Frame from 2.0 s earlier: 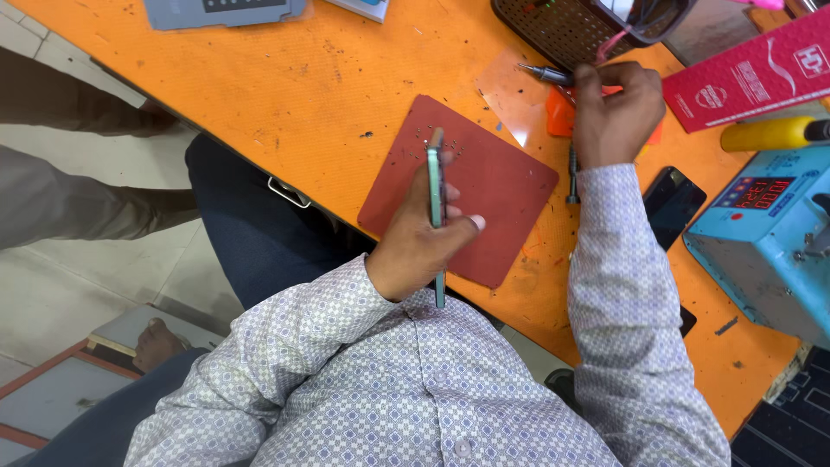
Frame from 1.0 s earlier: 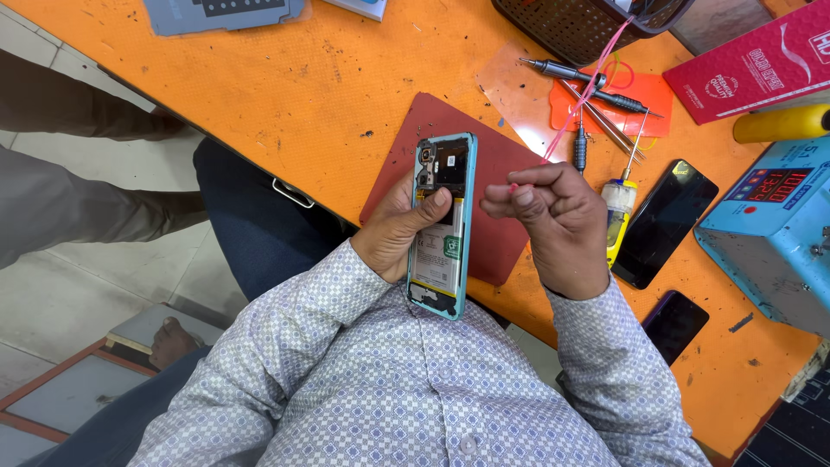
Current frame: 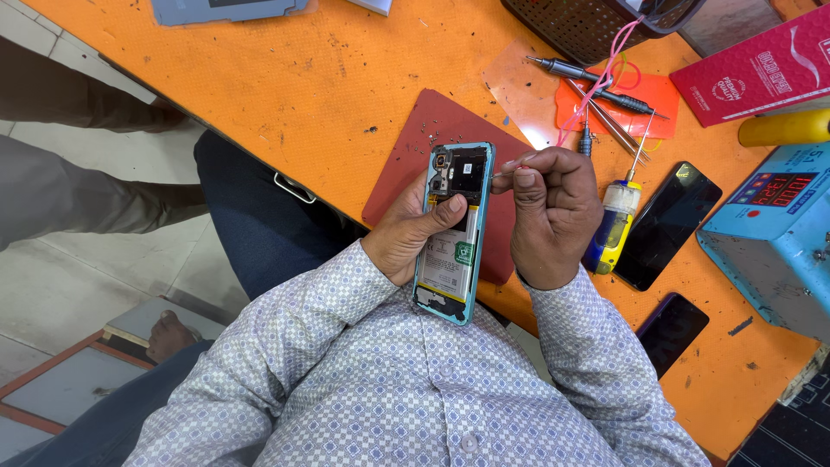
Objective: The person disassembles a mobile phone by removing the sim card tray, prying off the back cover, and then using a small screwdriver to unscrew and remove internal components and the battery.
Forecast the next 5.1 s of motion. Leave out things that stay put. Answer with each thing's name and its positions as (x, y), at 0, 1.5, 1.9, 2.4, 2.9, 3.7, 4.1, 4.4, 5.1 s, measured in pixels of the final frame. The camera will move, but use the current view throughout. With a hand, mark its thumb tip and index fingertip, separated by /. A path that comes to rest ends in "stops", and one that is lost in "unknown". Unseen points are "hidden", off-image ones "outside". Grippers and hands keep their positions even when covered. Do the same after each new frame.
teal smartphone with back cover removed: (453, 233) (426, 212) (418, 214) (414, 214) (405, 209) (394, 204) (383, 202) (364, 201) (367, 203)
SIM ejector pin on pink cord: (586, 96) (570, 68) (578, 42) stops
left hand: (461, 198)/(471, 179) (436, 191)/(426, 158) (433, 199)/(419, 168) (429, 195)/(415, 169) (416, 189)/(408, 160) (400, 179)/(390, 159) (386, 175)/(373, 157) (358, 174)/(345, 154) (365, 174)/(353, 158)
right hand: (522, 171)/(531, 164) (514, 156)/(512, 142) (473, 167)/(461, 165) (461, 161)/(466, 165) (461, 157)/(452, 153) (456, 80)/(459, 77) (443, 149)/(444, 91) (415, 187)/(410, 121) (407, 144)/(416, 70)

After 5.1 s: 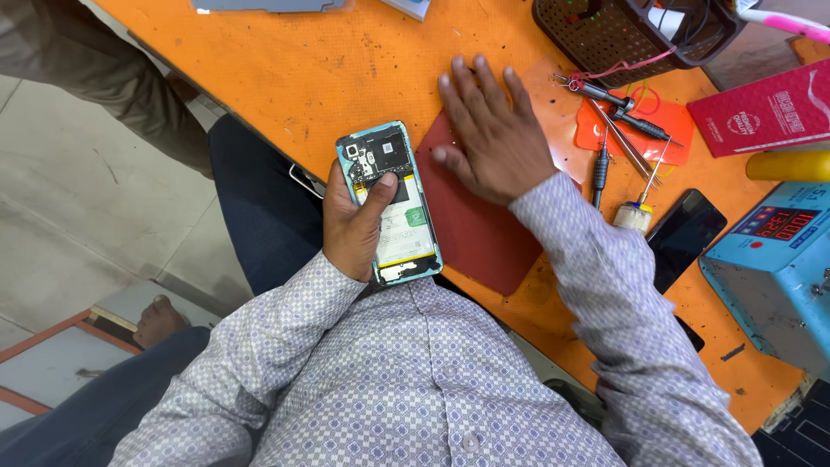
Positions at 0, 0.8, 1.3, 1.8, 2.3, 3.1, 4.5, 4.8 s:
teal smartphone with back cover removed: (390, 204) (389, 202) (371, 201) (433, 195) (494, 176) (484, 202) (511, 199) (514, 203)
left hand: (391, 174)/(379, 158) (391, 176)/(379, 156) (386, 169)/(458, 178) (412, 155)/(428, 153) (400, 184)/(388, 157) (515, 220)/(479, 122) (525, 228)/(528, 147) (528, 229)/(533, 149)
right hand: (434, 148)/(449, 75) (446, 142)/(454, 74) (504, 164)/(506, 158) (455, 276)/(458, 262) (570, 199)/(564, 191) (598, 210)/(573, 220) (534, 236)/(524, 168) (538, 241)/(527, 172)

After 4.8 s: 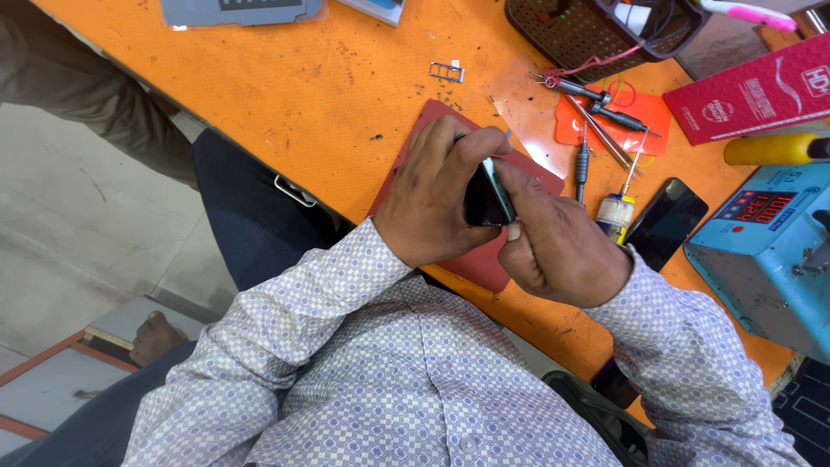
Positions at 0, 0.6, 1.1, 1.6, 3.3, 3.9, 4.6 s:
teal smartphone with back cover removed: (490, 193) (469, 203) (461, 203) (458, 214) (465, 221) (423, 163) (432, 174)
silver utility knife: hidden hidden hidden hidden hidden (437, 62) (550, 199)
left hand: (507, 219)/(502, 138) (502, 224)/(478, 147) (507, 213)/(470, 185) (496, 223)/(468, 192) unknown
right hand: (517, 230)/(500, 162) (534, 209)/(545, 210) (603, 126)/(612, 122) (516, 188)/(518, 176) (479, 240)/(483, 207) (449, 206)/(458, 178) (578, 170)/(548, 170)

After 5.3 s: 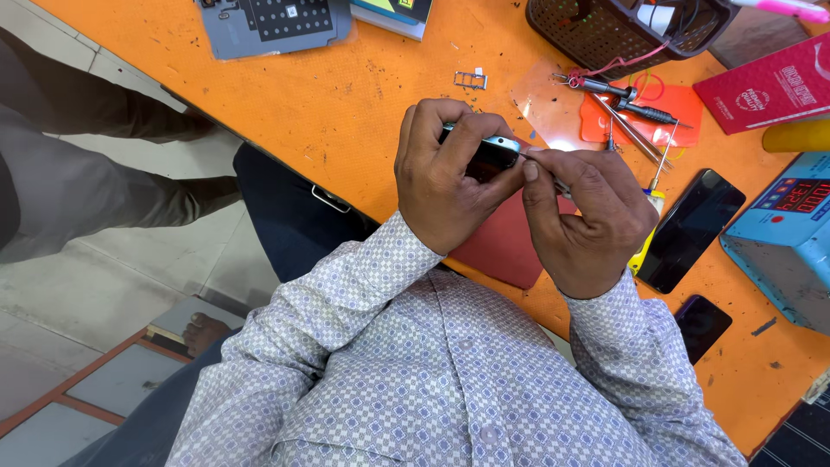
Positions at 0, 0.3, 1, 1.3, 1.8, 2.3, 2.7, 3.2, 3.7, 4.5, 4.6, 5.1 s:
teal smartphone with back cover removed: (485, 149) (487, 152) (490, 158) (490, 159) (473, 163) (472, 166) (486, 171) (457, 161) (468, 168) (486, 179) (486, 181) (487, 172)
silver utility knife: (558, 184) (555, 185) (557, 193) (558, 197) (559, 203) (553, 210) (555, 201) (555, 173) (584, 123) stops
left hand: (527, 161)/(498, 132) (527, 161)/(500, 131) (522, 158)/(504, 141) (522, 160)/(502, 141) (526, 173)/(495, 161) (518, 182)/(499, 176) (522, 179)/(497, 170) (485, 150)/(453, 142) (493, 164)/(461, 149) (497, 174)/(478, 162) (498, 174)/(482, 159) (487, 184)/(483, 151)
right hand: (533, 162)/(541, 152) (534, 163)/(543, 153) (532, 167)/(536, 155) (531, 168)/(533, 158) (528, 181)/(534, 172) (522, 188)/(527, 179) (520, 189)/(524, 184) (521, 154)/(523, 147) (496, 170)/(493, 155) (502, 191)/(499, 159) (503, 188)/(503, 154) (500, 182)/(527, 146)

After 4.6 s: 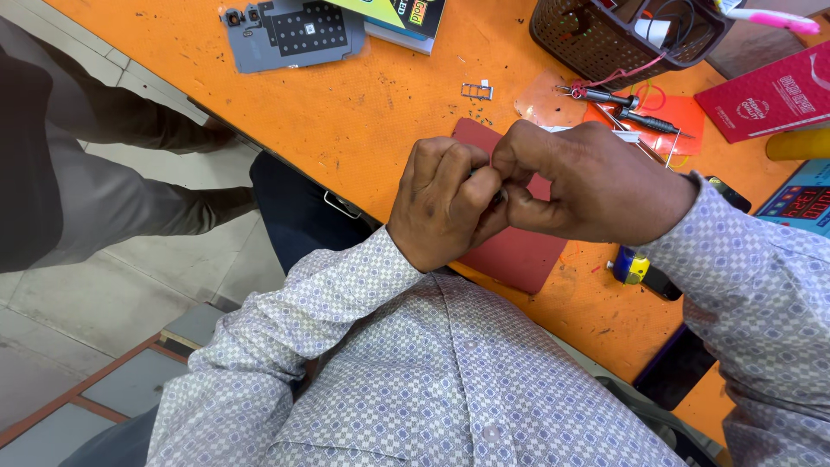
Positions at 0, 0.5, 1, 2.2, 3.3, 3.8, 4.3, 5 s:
teal smartphone with back cover removed: (495, 195) (497, 186) (508, 232) (527, 247) (462, 187) (472, 199) (485, 203) (496, 209)
left hand: (508, 188)/(492, 174) (496, 198)/(494, 166) (539, 246)/(508, 209) (559, 301)/(593, 211) (502, 202)/(462, 170) (513, 219)/(469, 174) (517, 237)/(476, 167) (523, 248)/(485, 175)
right hand: (512, 202)/(512, 169) (509, 196)/(536, 162) (563, 241)/(567, 218) (588, 284)/(581, 237) (512, 267)/(515, 251) (511, 278)/(515, 243) (503, 294)/(511, 245) (496, 300)/(502, 254)

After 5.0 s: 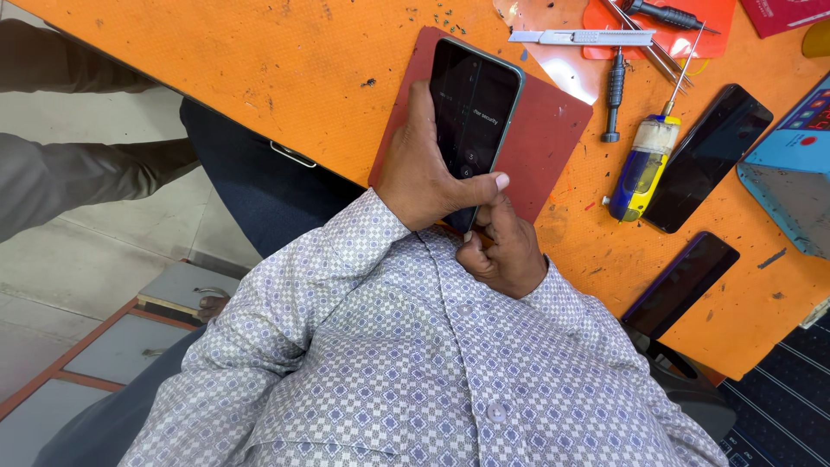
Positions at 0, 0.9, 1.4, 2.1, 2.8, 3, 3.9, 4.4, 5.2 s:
teal smartphone with back cover removed: (469, 132) (493, 158) (436, 107) (434, 113) (434, 108) (424, 114) (435, 115) (435, 116) (438, 124)
left hand: (502, 179)/(452, 90) (513, 180)/(473, 119) (357, 59)/(485, 60) (340, 59)/(488, 57) (341, 73)/(470, 54) (329, 81)/(462, 46) (355, 92)/(471, 96) (359, 102)/(483, 102) (373, 106)/(471, 104)
right hand: (477, 238)/(480, 186) (523, 173)/(583, 90) (489, 227)/(491, 199) (468, 236)/(479, 218) (442, 240)/(467, 233) (461, 232)/(492, 225) (430, 242)/(445, 240) (429, 247)/(441, 243) (448, 244)/(444, 242)

